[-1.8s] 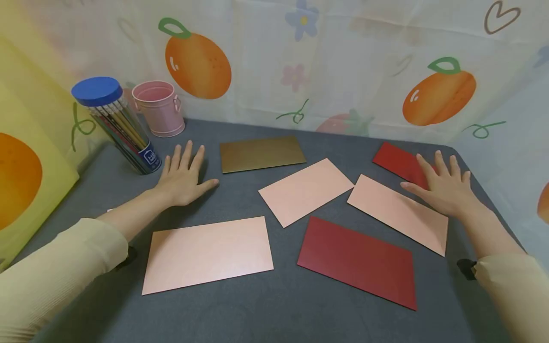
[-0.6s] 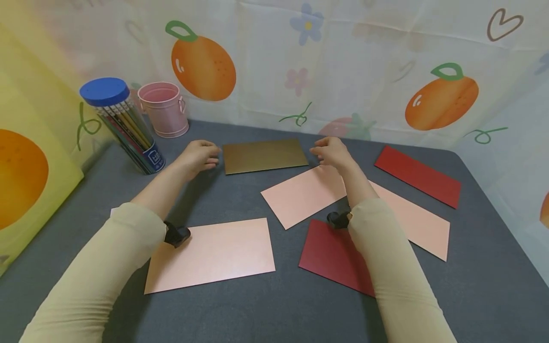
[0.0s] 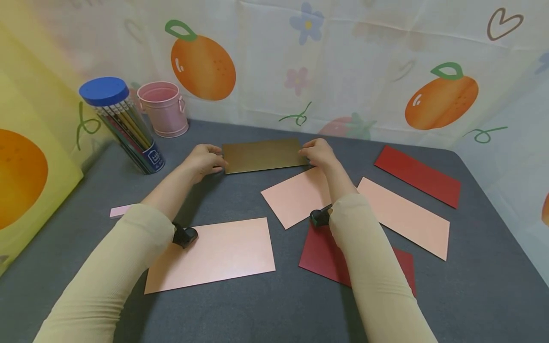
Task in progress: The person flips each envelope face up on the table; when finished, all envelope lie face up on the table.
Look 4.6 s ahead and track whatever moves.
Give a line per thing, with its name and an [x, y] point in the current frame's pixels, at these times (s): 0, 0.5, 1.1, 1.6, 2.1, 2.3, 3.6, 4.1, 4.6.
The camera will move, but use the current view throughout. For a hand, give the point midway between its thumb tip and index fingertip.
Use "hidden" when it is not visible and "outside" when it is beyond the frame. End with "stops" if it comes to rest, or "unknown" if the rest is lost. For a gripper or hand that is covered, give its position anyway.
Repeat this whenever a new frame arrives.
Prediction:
gold envelope: [265, 155] [265, 156] [263, 153] [263, 147] [264, 141] [265, 139] [259, 138] [255, 131] [253, 135]
left hand: [220, 156] [220, 156] [218, 153] [217, 150] [220, 148] [220, 146] [214, 133] [209, 135] [206, 140]
right hand: [296, 149] [295, 150] [299, 149] [301, 145] [301, 137] [302, 136] [296, 137] [294, 142] [289, 146]

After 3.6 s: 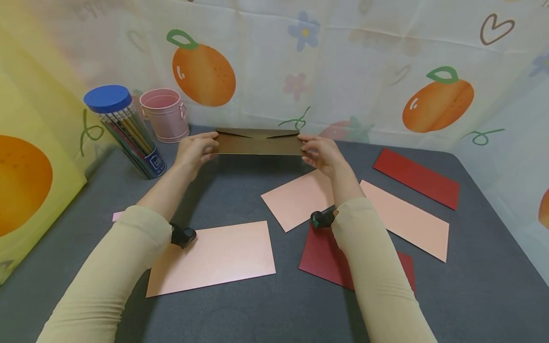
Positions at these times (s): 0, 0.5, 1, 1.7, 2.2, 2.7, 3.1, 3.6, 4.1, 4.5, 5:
left hand: [214, 137] [210, 140] [207, 144] [204, 147] [203, 149] [206, 147] [211, 143] [237, 154] [260, 178] [267, 190] [268, 196]
right hand: [295, 141] [293, 146] [289, 149] [287, 152] [288, 148] [289, 147] [292, 142] [304, 141] [321, 152] [332, 160] [339, 169]

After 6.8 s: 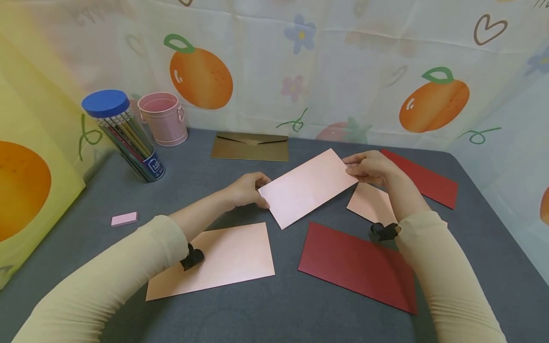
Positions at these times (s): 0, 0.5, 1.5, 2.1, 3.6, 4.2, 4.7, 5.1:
pink envelope: [307, 188] [304, 172] [292, 157] [282, 154] [259, 168] [247, 178] stops
left hand: [266, 194] [258, 174] [244, 162] [233, 157] [213, 162] [204, 175] stops
right hand: [338, 165] [339, 159] [329, 153] [322, 154] [303, 165] [289, 172] [284, 176] [285, 175]

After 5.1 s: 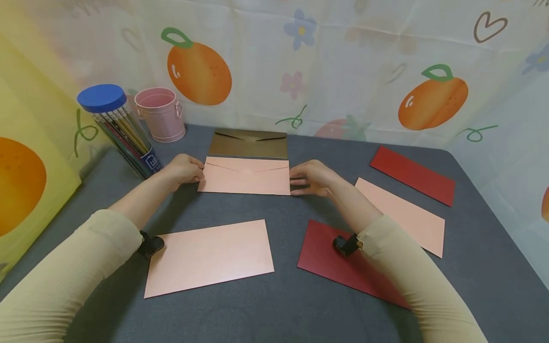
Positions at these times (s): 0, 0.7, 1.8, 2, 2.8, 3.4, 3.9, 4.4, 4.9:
pink envelope: [211, 257] [211, 257] [211, 257] [211, 257] [212, 256] [221, 244] [251, 217] [275, 201] [286, 178]
left hand: [200, 172] [203, 175] [254, 217] [252, 223] [248, 227] [255, 214] [245, 196] [237, 184] [231, 174]
right hand: [284, 172] [284, 170] [282, 188] [277, 200] [267, 221] [268, 220] [294, 197] [316, 183] [329, 174]

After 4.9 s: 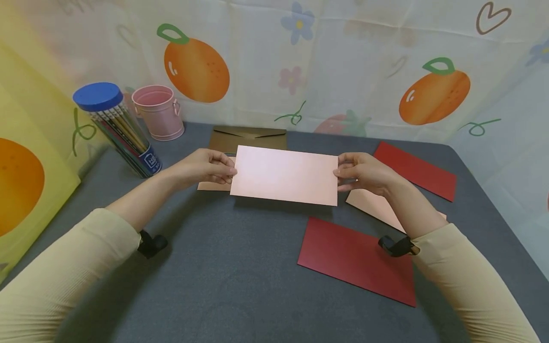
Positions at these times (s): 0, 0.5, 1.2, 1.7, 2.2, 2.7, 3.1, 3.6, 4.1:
pink envelope: [285, 175] [282, 170] [280, 163] [277, 169] [277, 178] [269, 188] [257, 197] [245, 210] [238, 217]
left hand: [230, 172] [228, 168] [226, 161] [224, 166] [226, 167] [219, 175] [209, 180] [200, 194] [193, 198]
right hand: [328, 171] [325, 168] [324, 166] [318, 165] [319, 162] [312, 170] [301, 177] [293, 188] [287, 197]

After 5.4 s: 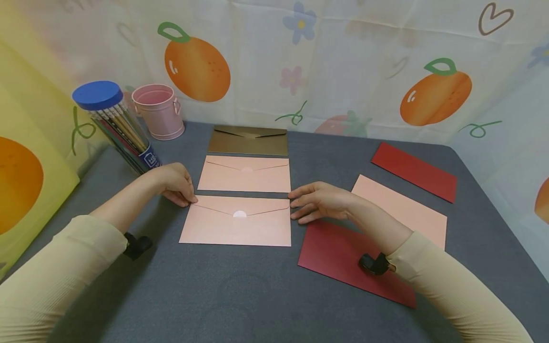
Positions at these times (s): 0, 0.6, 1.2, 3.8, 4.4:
left hand: [192, 200] [197, 190] [226, 169] [336, 166] [332, 167]
right hand: [286, 200] [291, 194] [323, 166] [445, 185] [448, 187]

